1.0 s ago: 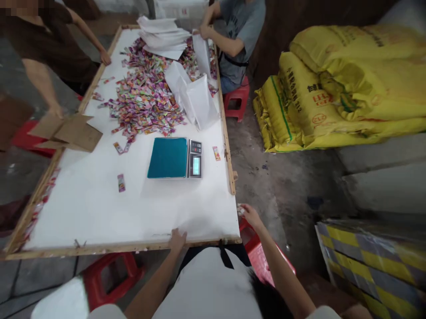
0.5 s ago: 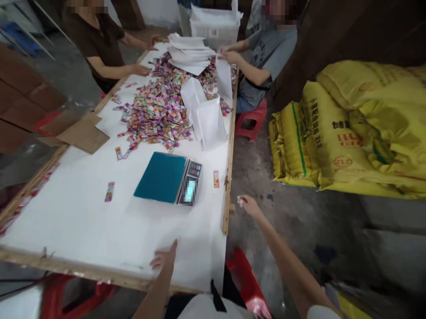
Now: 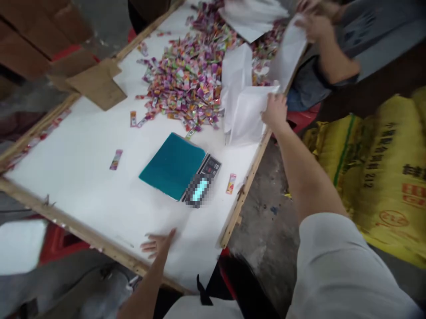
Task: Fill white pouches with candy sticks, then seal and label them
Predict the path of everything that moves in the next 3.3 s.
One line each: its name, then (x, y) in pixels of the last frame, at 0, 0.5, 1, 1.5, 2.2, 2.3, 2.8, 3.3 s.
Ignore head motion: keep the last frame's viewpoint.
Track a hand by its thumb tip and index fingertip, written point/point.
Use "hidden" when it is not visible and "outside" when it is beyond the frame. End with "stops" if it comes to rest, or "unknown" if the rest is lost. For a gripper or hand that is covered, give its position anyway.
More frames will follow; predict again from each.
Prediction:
white pouch of candy: (250, 115) (249, 119) (282, 97) (172, 119) (171, 178) stops
right hand: (259, 109)/(272, 99) (253, 98)/(268, 102) (286, 67)/(310, 62) (180, 70)/(184, 66) (166, 227)/(165, 212) (161, 241)/(161, 224) (203, 285)/(203, 270) (221, 279)/(218, 268)

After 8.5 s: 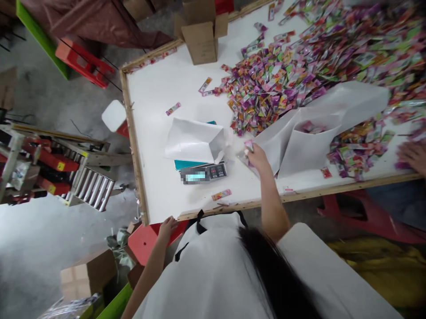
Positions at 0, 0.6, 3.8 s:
small bunch of candy sticks: (248, 147) (241, 185) (250, 151)
left hand: (175, 217)/(174, 217) (191, 212)/(189, 212) (207, 169)/(198, 158)
right hand: (245, 150)/(243, 149) (240, 187)/(240, 187) (252, 153)/(251, 154)

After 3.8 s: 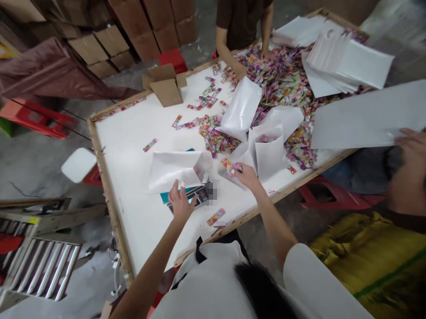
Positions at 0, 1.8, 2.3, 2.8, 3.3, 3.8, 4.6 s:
white pouch of candy: (178, 171) (89, 184) (109, 173) stops
white pouch of candy: (269, 151) (269, 151) (269, 151) (275, 140) (186, 170) (177, 169) (178, 169)
left hand: (196, 194)/(185, 185) (72, 171)/(69, 167) unknown
right hand: (232, 168)/(232, 169) (232, 215)/(231, 213) (253, 192)/(250, 187) (288, 147)/(287, 146) (189, 144)/(196, 146) (202, 165)/(203, 162) (206, 168)/(205, 167)

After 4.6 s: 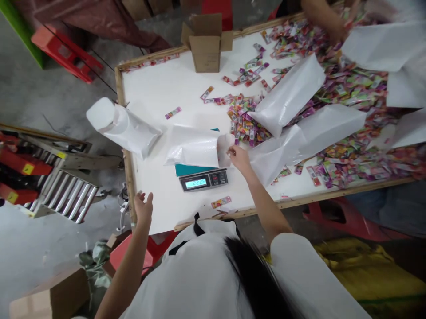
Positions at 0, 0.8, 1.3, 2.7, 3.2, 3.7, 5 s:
white pouch of candy: (198, 146) (195, 146) (114, 137) (131, 147) stops
white pouch of candy: (274, 157) (274, 157) (274, 157) (275, 159) (189, 146) (199, 154) (199, 154)
left hand: (150, 193)/(142, 191) (213, 163)/(219, 160) (91, 141)/(84, 153) (225, 154)/(239, 171) (168, 155)/(162, 156) unknown
right hand: (227, 153)/(226, 152) (245, 213)/(244, 216) (243, 214)/(241, 216) (275, 171)/(274, 185) (215, 167)/(219, 175) (253, 177)/(248, 173) (273, 168)/(285, 168)

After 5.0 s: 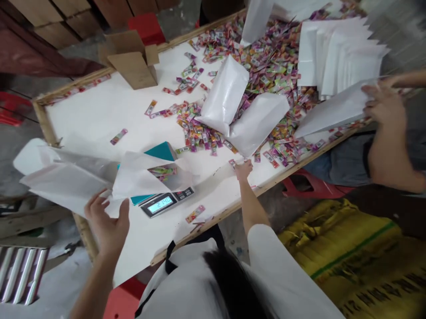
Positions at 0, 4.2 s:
white pouch of candy: (333, 111) (123, 144)
right hand: (236, 163)/(247, 160) (112, 146)/(139, 149)

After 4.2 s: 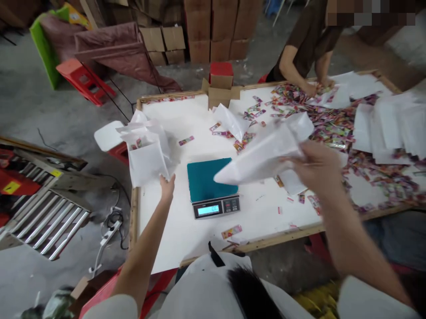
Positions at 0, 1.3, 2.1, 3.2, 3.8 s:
white pouch of candy: (263, 156) (229, 186) stops
few wrapped candy sticks: hidden hidden (248, 194) (289, 226) (281, 212)
right hand: (279, 158)/(287, 164) (270, 201)/(272, 199) (250, 196)/(249, 190) (287, 227)/(285, 231) (281, 211)/(287, 209)

